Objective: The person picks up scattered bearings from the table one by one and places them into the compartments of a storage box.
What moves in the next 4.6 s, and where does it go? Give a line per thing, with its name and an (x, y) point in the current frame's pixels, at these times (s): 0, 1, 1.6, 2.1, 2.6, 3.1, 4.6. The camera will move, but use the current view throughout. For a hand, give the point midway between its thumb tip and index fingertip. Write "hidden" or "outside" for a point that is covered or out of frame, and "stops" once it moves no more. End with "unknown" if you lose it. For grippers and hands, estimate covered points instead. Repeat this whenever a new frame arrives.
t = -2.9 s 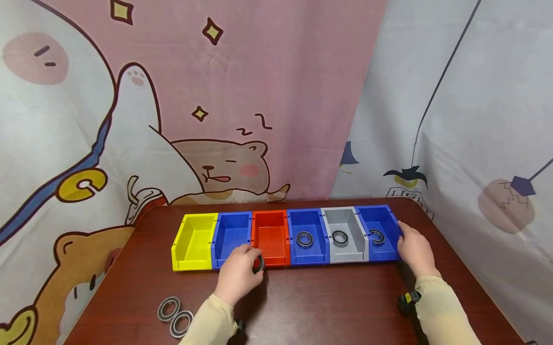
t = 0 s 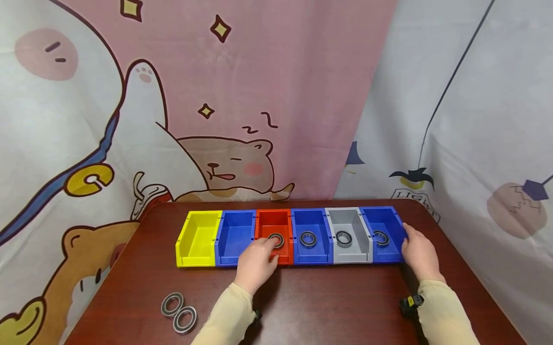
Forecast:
metal ball bearing with black seal: (185, 319) (185, 319) (190, 319) (193, 319) (195, 321) (207, 306) (240, 234)
left hand: (280, 250) (230, 300) (205, 320) (202, 325) (204, 326) (213, 310) (244, 233)

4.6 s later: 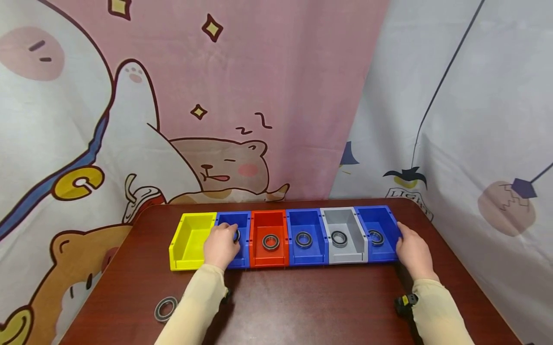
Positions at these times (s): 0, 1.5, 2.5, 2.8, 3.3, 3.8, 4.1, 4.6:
left hand: (239, 235) (245, 241) (238, 254) (232, 266) (211, 281) (192, 296) (186, 306) (179, 311)

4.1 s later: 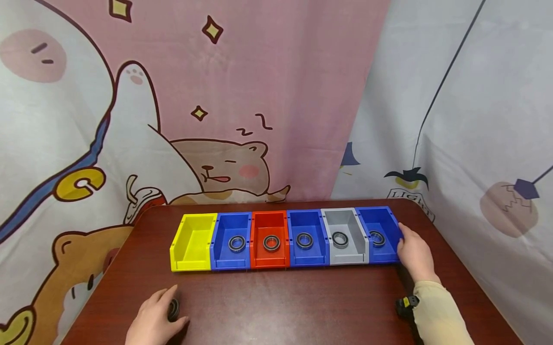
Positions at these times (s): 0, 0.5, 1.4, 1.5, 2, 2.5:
metal ball bearing with black seal: (173, 309) (172, 310) (176, 296) (178, 289) (187, 257) hidden
left hand: (186, 307) (180, 312) (182, 296) (184, 290) (191, 258) unknown

